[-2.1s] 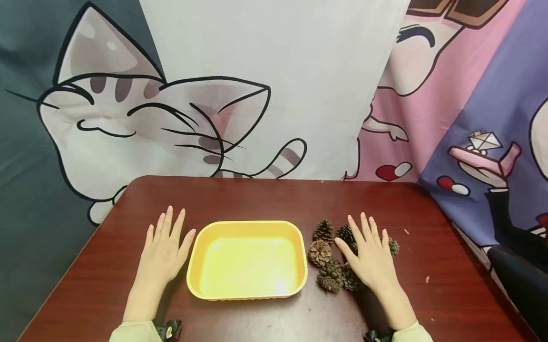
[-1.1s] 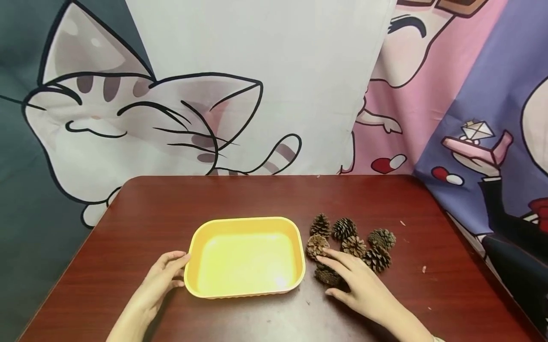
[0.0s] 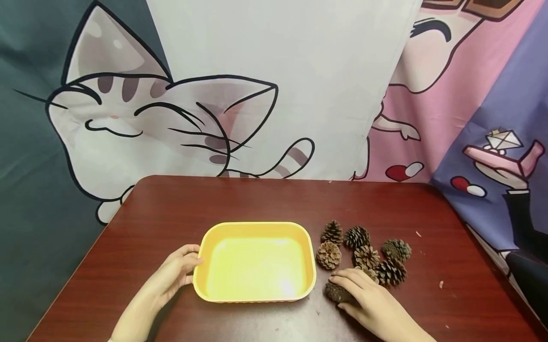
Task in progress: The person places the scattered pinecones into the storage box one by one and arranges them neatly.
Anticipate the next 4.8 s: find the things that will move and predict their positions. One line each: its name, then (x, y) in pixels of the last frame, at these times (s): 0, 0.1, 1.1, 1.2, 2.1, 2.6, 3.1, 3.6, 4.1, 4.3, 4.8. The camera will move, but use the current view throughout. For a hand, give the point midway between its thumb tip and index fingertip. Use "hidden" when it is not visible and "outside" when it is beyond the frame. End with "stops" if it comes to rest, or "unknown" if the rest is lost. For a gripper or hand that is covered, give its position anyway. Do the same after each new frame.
brown pinecone: (337, 293) (338, 294) (279, 272) (269, 269) (227, 282) (222, 285) stops
right hand: (334, 295) (335, 298) (277, 277) (267, 274) (220, 285) (219, 285) (221, 285) (228, 284) (262, 277) (278, 271) (314, 256)

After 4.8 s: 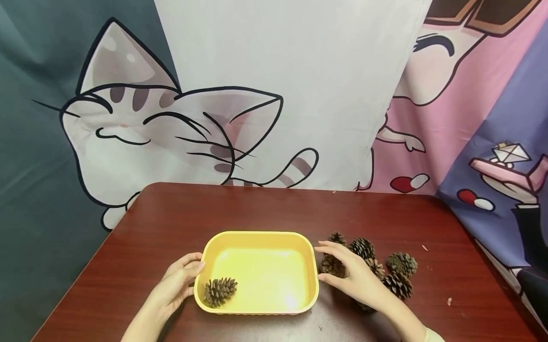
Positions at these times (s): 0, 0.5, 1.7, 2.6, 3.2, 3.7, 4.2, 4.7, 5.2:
brown pinecone: (331, 267) (331, 267) (332, 271) (295, 255) (251, 264) (237, 261) (234, 262) (227, 261) (221, 261)
right hand: (316, 266) (326, 270) (331, 271) (294, 257) (247, 264) (232, 261) (229, 263) (222, 260) (224, 259)

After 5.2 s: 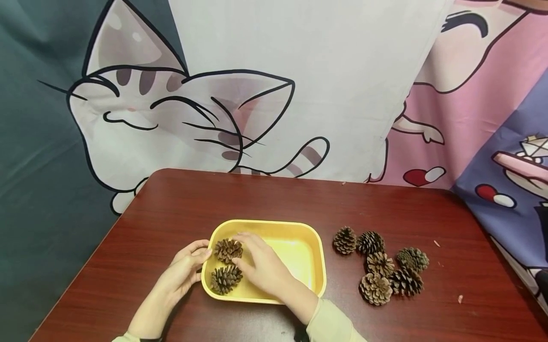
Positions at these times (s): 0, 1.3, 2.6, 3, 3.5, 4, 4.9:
brown pinecone: hidden (374, 289) (373, 290) (370, 288) (352, 277) (304, 268) (264, 283)
right hand: (231, 249) (353, 281) (371, 295) (369, 294) (348, 285) (303, 276) (258, 287)

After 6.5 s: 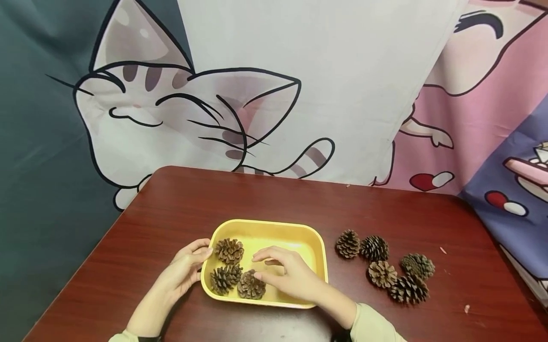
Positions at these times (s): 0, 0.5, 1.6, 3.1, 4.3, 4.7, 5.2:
brown pinecone: (348, 244) (348, 244) (345, 240) (341, 232) (283, 240) (266, 252) (257, 252)
right hand: (253, 270) (271, 261) (341, 237) (340, 233) (279, 244) (261, 254) (252, 252)

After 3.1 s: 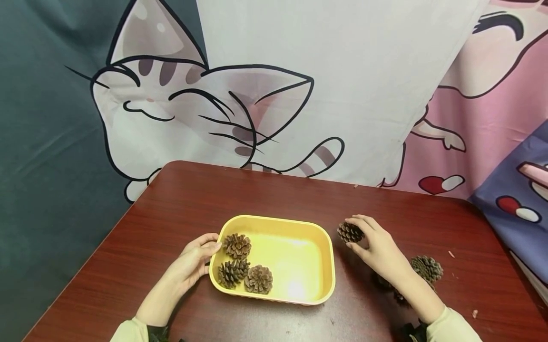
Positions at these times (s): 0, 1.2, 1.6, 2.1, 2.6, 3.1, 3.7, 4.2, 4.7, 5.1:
brown pinecone: (349, 232) (291, 238) (274, 248) (264, 248) stops
right hand: (348, 233) (287, 241) (269, 250) (260, 248) (259, 248) (259, 244) (278, 246) (318, 242) (356, 241) (372, 244)

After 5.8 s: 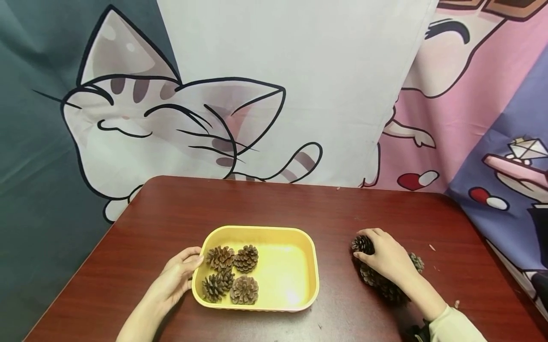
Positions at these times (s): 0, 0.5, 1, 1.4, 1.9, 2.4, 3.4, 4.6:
dark brown pinecone: (362, 246) (366, 241) (349, 246) (323, 258) (295, 272) (280, 284) (267, 289) (267, 288)
right hand: (357, 245) (360, 240) (343, 246) (319, 261) (293, 276) (274, 288) (262, 293) (261, 291)

